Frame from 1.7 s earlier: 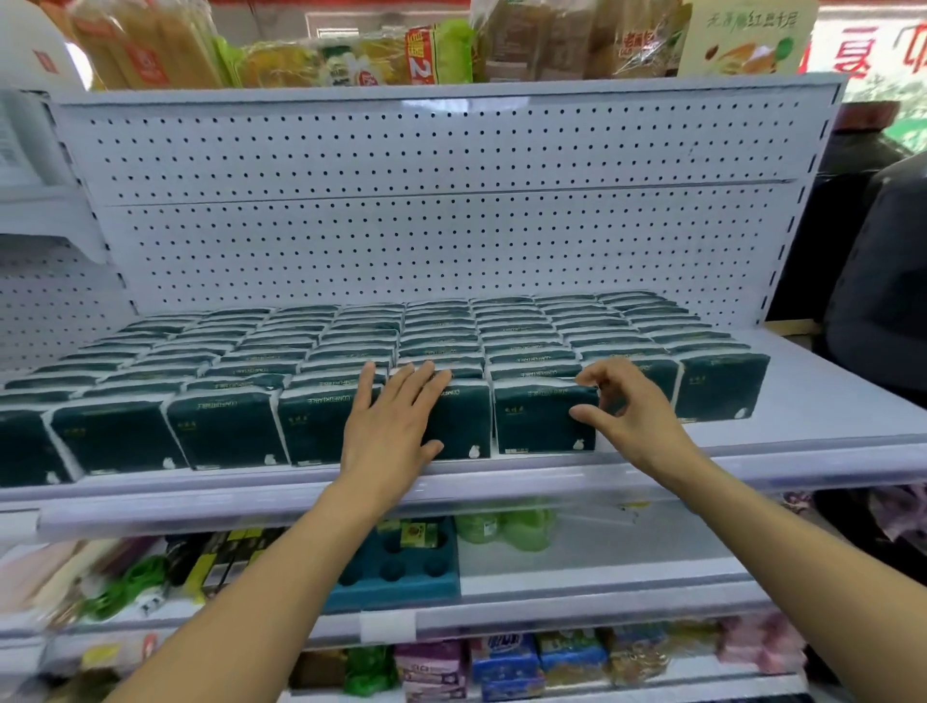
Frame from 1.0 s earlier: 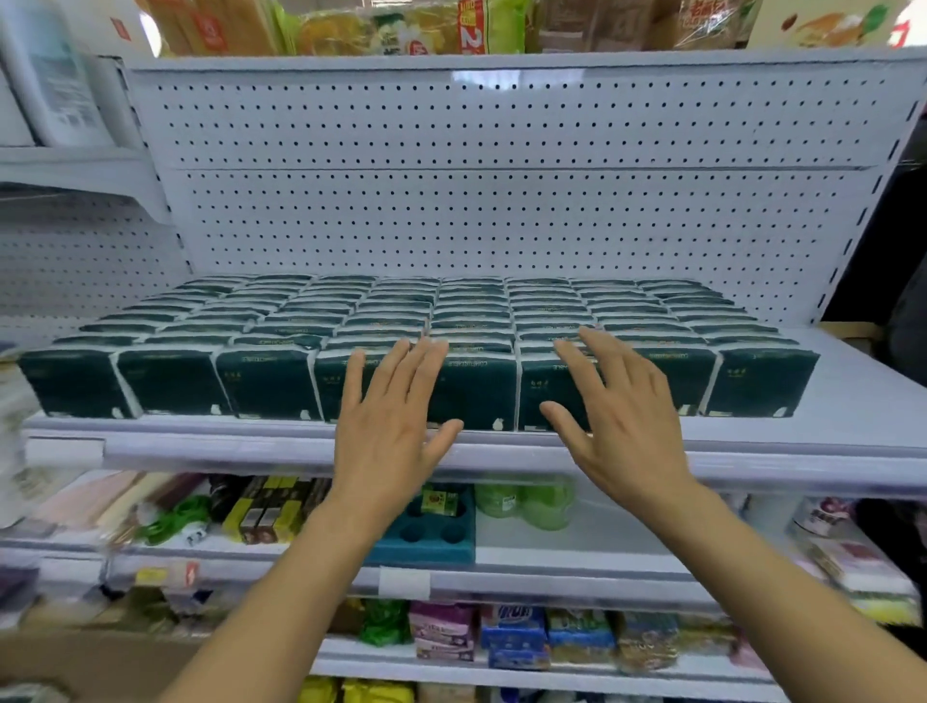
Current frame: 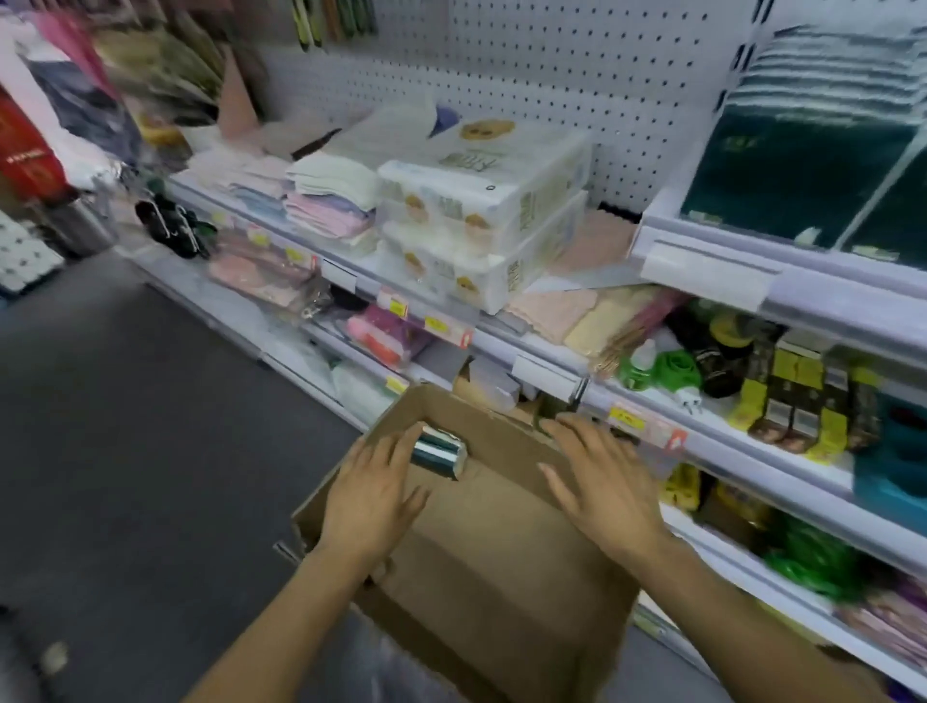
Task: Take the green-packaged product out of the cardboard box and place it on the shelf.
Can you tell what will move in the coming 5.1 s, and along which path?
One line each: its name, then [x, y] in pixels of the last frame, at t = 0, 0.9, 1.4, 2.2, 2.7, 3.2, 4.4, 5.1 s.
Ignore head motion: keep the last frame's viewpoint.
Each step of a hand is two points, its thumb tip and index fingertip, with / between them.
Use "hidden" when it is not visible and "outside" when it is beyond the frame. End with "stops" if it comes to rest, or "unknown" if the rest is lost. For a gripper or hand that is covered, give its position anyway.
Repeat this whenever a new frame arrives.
green tissue pack: [442, 444] [437, 436] [436, 437] [567, 468] outside hidden hidden hidden
green tissue pack: [433, 459] [438, 459] [433, 470] [480, 473] outside hidden hidden hidden
left hand: [430, 488]/[416, 426] [419, 465]/[425, 434] [415, 475]/[418, 456] [473, 457]/[475, 443] outside/[885, 543] unknown
right hand: [546, 466]/[550, 434] [454, 445]/[459, 444] [457, 444]/[458, 447] [620, 432]/[619, 451] outside unknown

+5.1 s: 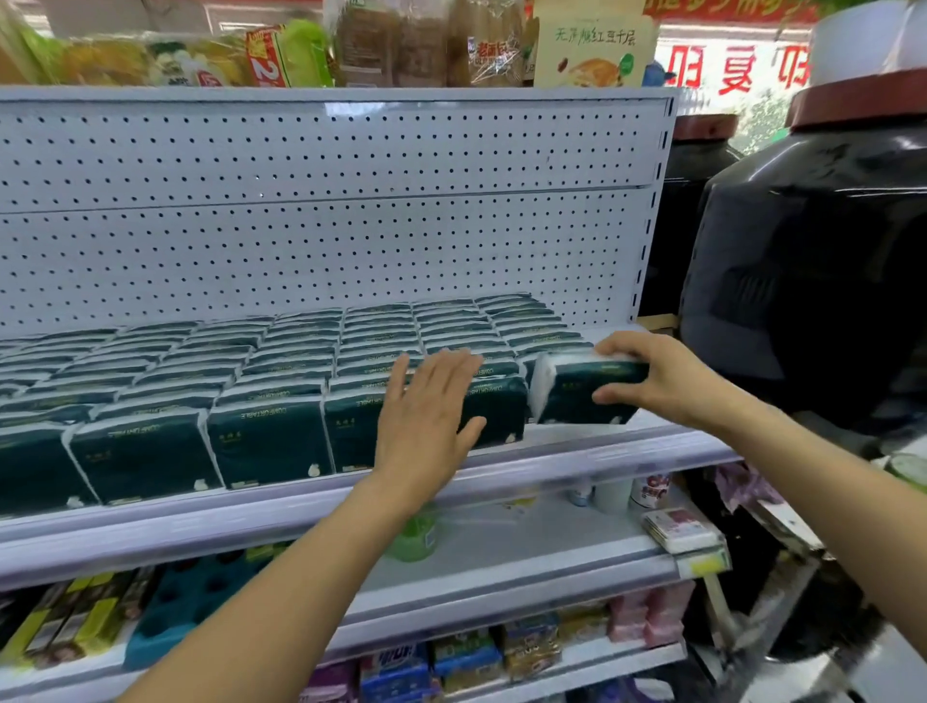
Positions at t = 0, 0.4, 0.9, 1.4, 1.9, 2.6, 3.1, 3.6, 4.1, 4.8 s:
green tissue pack: [587, 388] [575, 398] stops
left hand: [485, 411]/[475, 351] [478, 419]/[490, 354] [490, 419]/[489, 355] [372, 533]/[335, 464] outside outside outside outside outside outside
right hand: [592, 399]/[594, 365] [580, 394]/[574, 355] [559, 393]/[558, 344] [448, 492]/[451, 428] outside outside outside outside outside outside

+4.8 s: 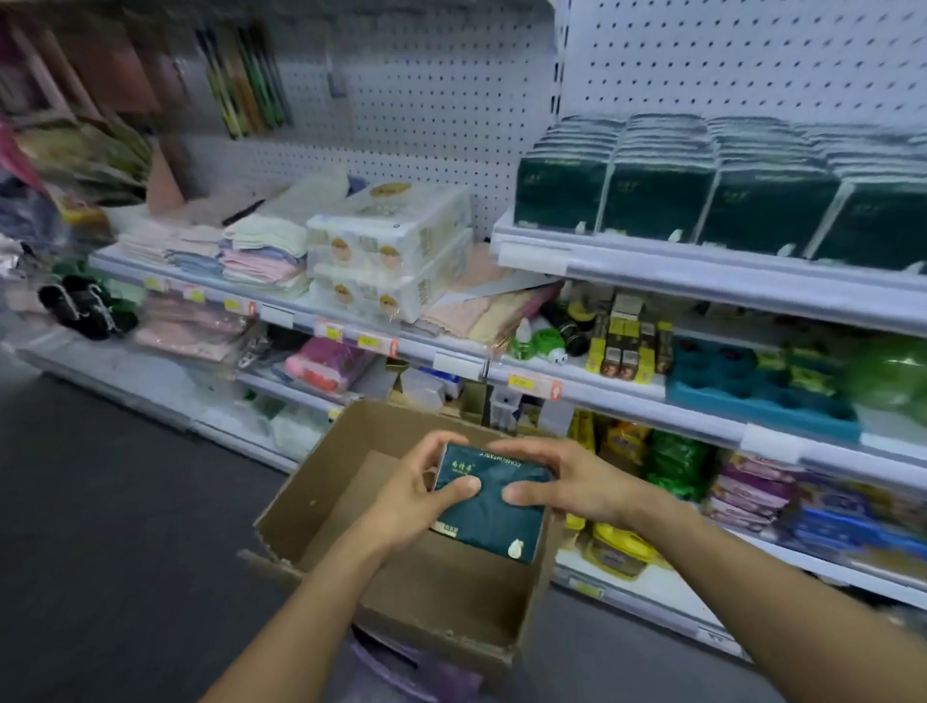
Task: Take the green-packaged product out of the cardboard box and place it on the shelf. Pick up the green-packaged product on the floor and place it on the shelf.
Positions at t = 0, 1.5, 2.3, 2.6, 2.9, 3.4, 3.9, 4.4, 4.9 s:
green tissue pack: [490, 502] [644, 204] [635, 211] stops
left hand: [479, 482]/[469, 450] [593, 218]/[594, 142] [593, 213]/[595, 147] [614, 196]/[600, 144] [602, 212]/[600, 147] [616, 213]/[611, 157] [817, 439]/[826, 368] outside outside
right hand: [499, 491]/[486, 448] [663, 207]/[671, 162] [629, 230]/[651, 155] [620, 221]/[643, 157] [620, 220]/[641, 152] [671, 215]/[699, 174] outside outside outside

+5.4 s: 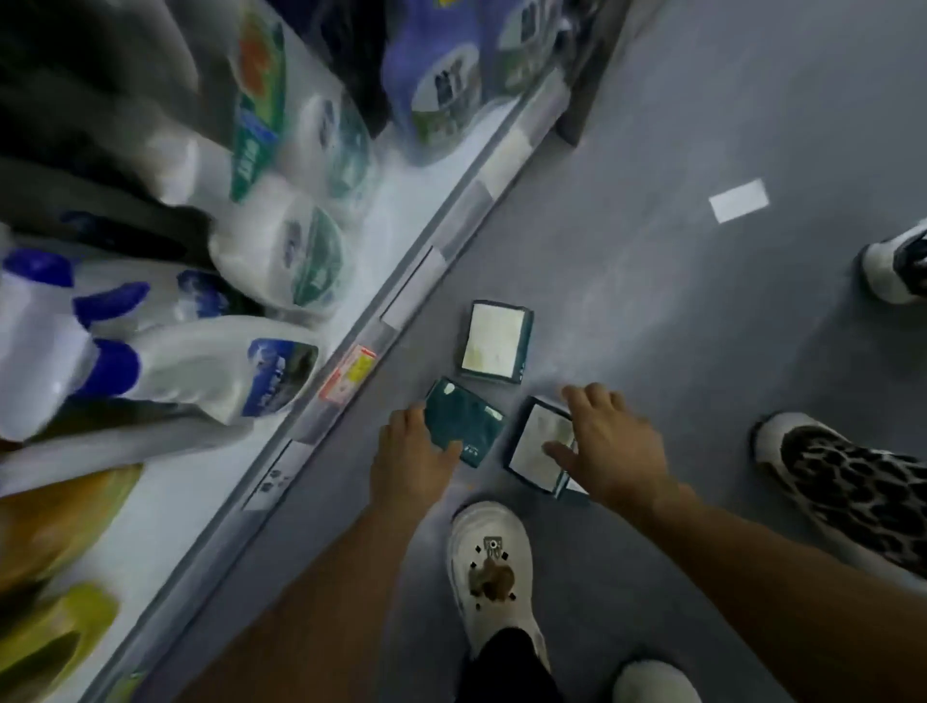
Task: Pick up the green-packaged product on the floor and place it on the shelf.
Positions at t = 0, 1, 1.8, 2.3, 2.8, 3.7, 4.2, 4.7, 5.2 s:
green tissue pack: [463, 420] [442, 469] hidden hidden hidden hidden hidden hidden hidden
green tissue pack: [542, 445] [569, 410] hidden hidden hidden hidden hidden hidden hidden
left hand: [458, 440]/[421, 407] [441, 450]/[398, 452] unknown
right hand: [542, 441]/[566, 393] [569, 437]/[591, 403] unknown

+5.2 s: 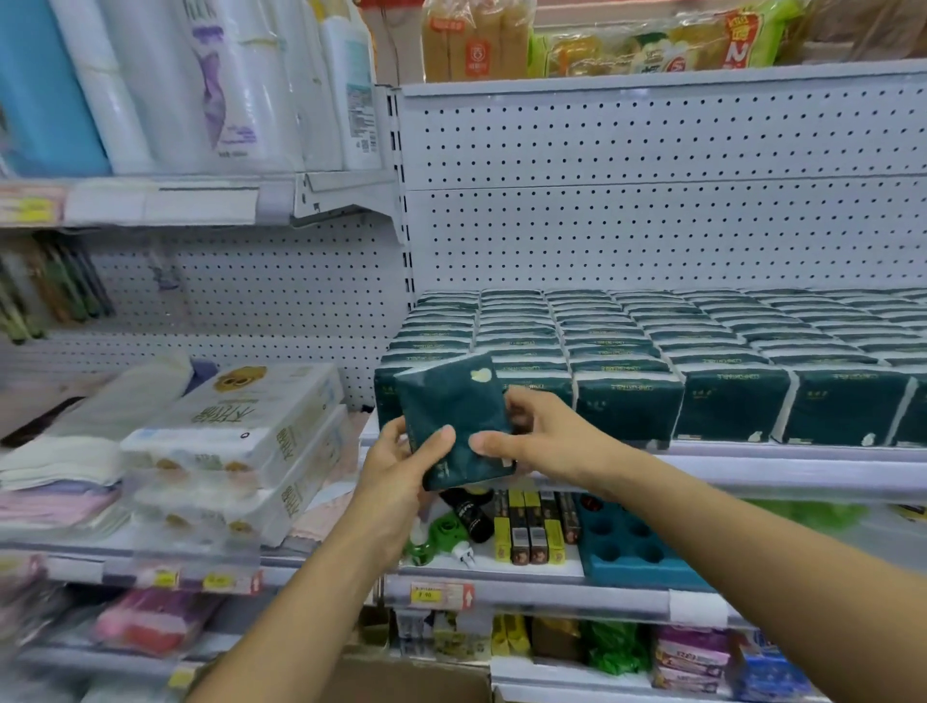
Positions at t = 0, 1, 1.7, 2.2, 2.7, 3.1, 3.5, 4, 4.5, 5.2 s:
green tissue pack: [455, 422] [416, 398] [411, 402] [437, 407] stops
left hand: [451, 425]/[439, 414] [404, 413]/[372, 333] [398, 422]/[377, 350] [452, 403]/[429, 335] [863, 646]/[824, 551] outside outside outside outside outside
right hand: [471, 433]/[479, 420] [436, 393]/[449, 350] [417, 403]/[422, 342] [520, 418]/[522, 359] outside outside outside outside outside outside

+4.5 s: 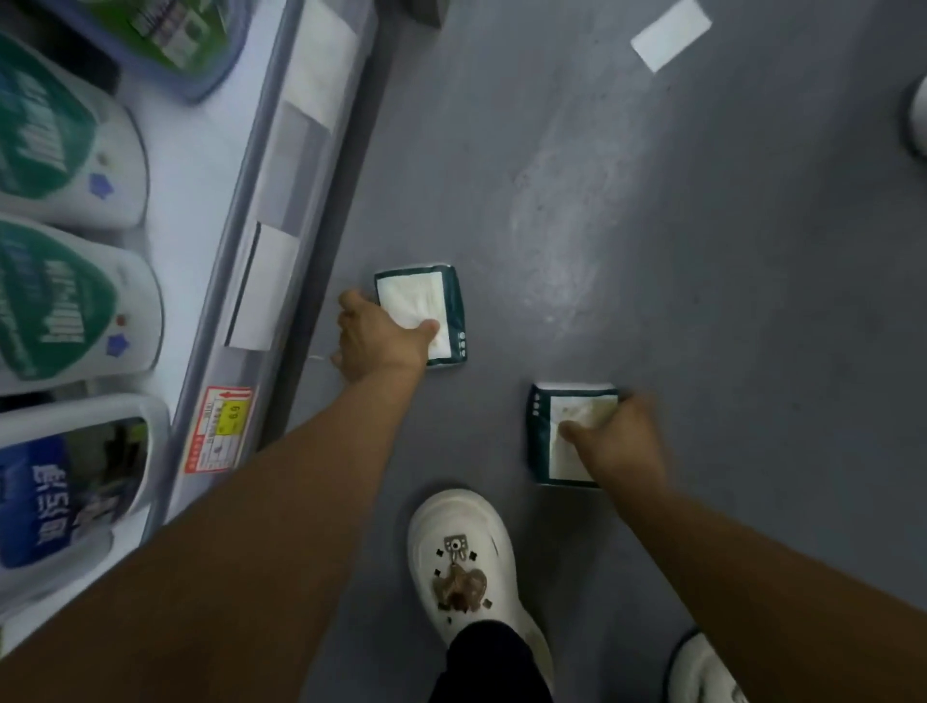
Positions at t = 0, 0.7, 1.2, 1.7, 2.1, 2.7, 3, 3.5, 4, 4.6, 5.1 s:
green tissue pack: [420, 313] [395, 378] hidden hidden hidden hidden hidden hidden hidden hidden hidden
green tissue pack: [574, 433] [678, 352] hidden hidden hidden hidden hidden hidden hidden hidden hidden
left hand: [435, 321]/[365, 302] [423, 382]/[384, 345] unknown
right hand: [552, 425]/[607, 408] [641, 347]/[687, 297] unknown

